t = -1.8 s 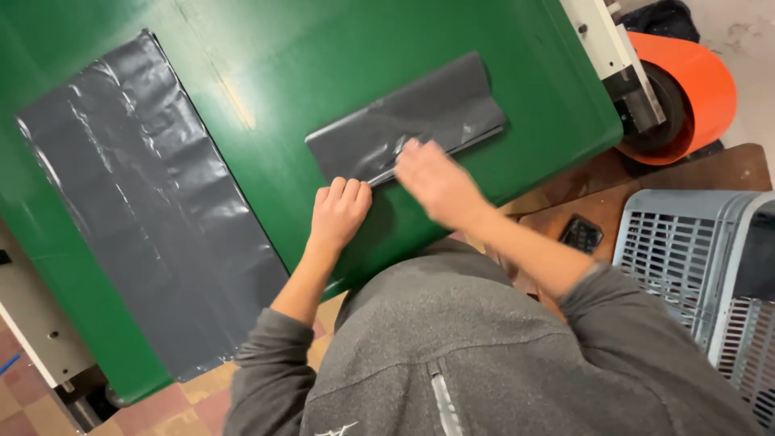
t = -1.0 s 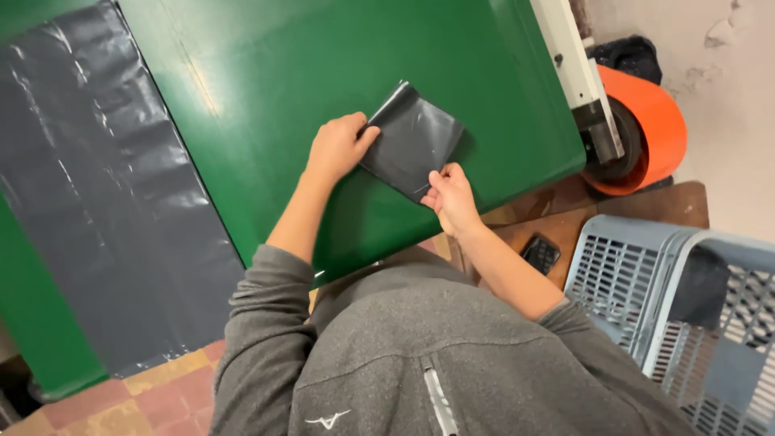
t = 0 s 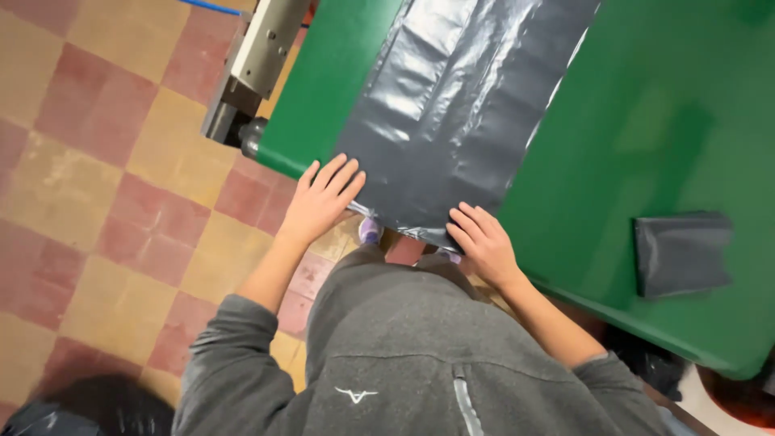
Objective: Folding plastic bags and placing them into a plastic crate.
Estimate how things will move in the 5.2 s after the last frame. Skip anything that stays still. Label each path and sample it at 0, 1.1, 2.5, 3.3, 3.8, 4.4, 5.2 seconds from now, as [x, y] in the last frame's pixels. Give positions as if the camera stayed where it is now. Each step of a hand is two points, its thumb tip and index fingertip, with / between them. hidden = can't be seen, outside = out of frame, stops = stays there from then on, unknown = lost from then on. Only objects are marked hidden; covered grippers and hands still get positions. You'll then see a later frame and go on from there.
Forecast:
dark gray plastic bag: [682, 254] [682, 254] [682, 254] [682, 254] [691, 261] [684, 375] outside
dark gray plastic bag: [454, 103] [474, 114] [467, 152] [500, 183] [682, 258] [676, 368] outside
left hand: [348, 208]/[359, 176] [464, 7]/outside [390, 184]/[390, 181] [506, 158]/[504, 136] [703, 230]/[694, 211] [674, 371]/[700, 370] [578, 374]/[586, 359]
right hand: [457, 245]/[448, 221] [557, 68]/[573, 51] [435, 208]/[434, 180] [498, 214]/[493, 215] [705, 281]/[750, 301] [714, 415]/outside outside

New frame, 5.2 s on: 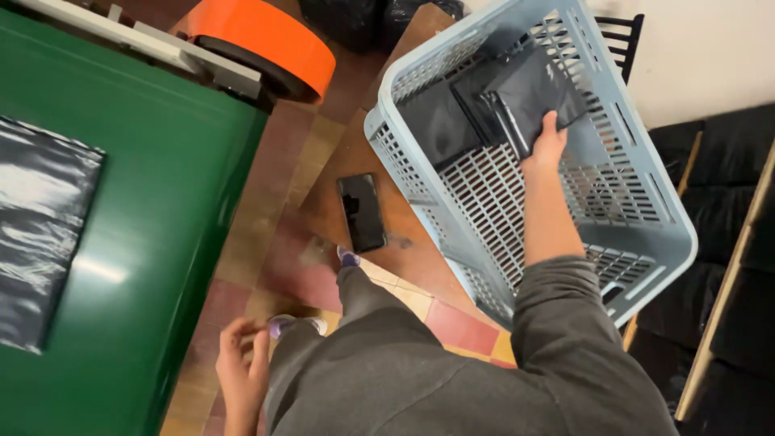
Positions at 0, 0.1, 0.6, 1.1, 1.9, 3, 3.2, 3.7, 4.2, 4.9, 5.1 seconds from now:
dark gray plastic bag: [533, 102] [517, 99] [508, 102] hidden hidden hidden hidden hidden hidden hidden hidden
dark gray plastic bag: [536, 97] [520, 95] [510, 99] [491, 91] stops
dark gray plastic bag: [36, 230] [36, 230] [36, 230] [36, 230] outside outside outside outside outside [43, 225] [69, 213]
left hand: [264, 334]/[250, 320] [265, 338]/[254, 326] [262, 343]/[259, 339] [234, 347]/[208, 346] [126, 420]/[125, 433] outside outside outside [27, 344]/outside [30, 239]/[77, 259] [31, 235]/[37, 246]
right hand: [552, 109]/[556, 102] [538, 106]/[543, 98] [524, 106]/[539, 103] [537, 93]/[541, 103] [232, 222]/[218, 191] outside outside outside [77, 215]/[51, 213] [122, 260]/[102, 256] [140, 206]/[131, 205]

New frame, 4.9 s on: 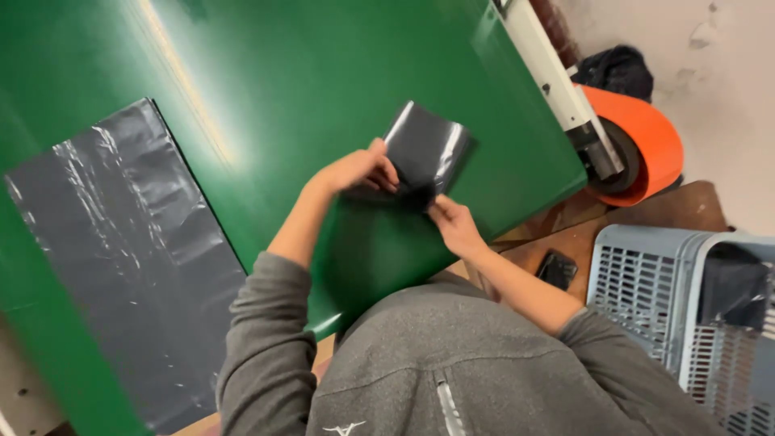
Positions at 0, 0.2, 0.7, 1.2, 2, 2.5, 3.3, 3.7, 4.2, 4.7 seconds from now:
dark gray plastic bag: [127, 266] [127, 266] [127, 266] [175, 267] [214, 213] [210, 216] [188, 266] [244, 252] [253, 238] [411, 165]
left hand: [384, 149]/[388, 179] [389, 148]/[376, 154] [346, 226]/[314, 216] [235, 387]/[211, 374] [74, 234]/[66, 227] [83, 220]/[36, 214] [169, 337]/[153, 331] [187, 276]/[207, 286] [207, 239]/[185, 240] [362, 163]/[351, 150]
right hand: [428, 207]/[418, 195] [446, 175]/[438, 169] [419, 223]/[421, 203] [271, 372]/[235, 378] [202, 150]/[204, 143] [180, 147]/[173, 131] [228, 286]/[209, 281] [259, 305]/[244, 303] [265, 257]/[264, 256] [421, 190]/[454, 159]

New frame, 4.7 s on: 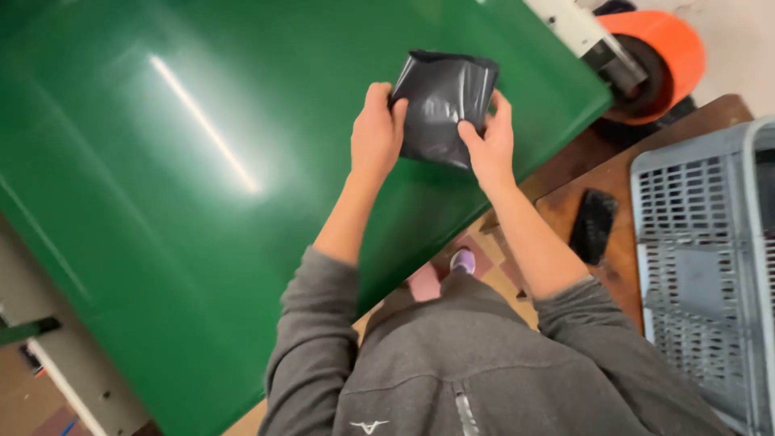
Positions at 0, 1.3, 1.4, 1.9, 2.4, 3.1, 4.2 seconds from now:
dark gray plastic bag: [444, 107] [772, 212] [722, 214] [650, 201] hidden hidden hidden
dark gray plastic bag: [442, 109] outside [748, 207] [676, 194] [720, 176] hidden hidden
dark gray plastic bag: hidden hidden hidden [416, 112] [416, 112] [416, 112] [396, 100]
left hand: [400, 104]/[388, 96] [555, 219]/[558, 191] [513, 238]/[508, 215] [454, 268]/[448, 249] [500, 251]/[503, 234] [436, 256]/[428, 253] [337, 116]/[323, 107]
right hand: [457, 127]/[483, 92] outside [765, 225]/outside [705, 217]/[707, 218] [718, 199]/[742, 189] [745, 159]/[740, 150] [495, 8]/[471, 30]

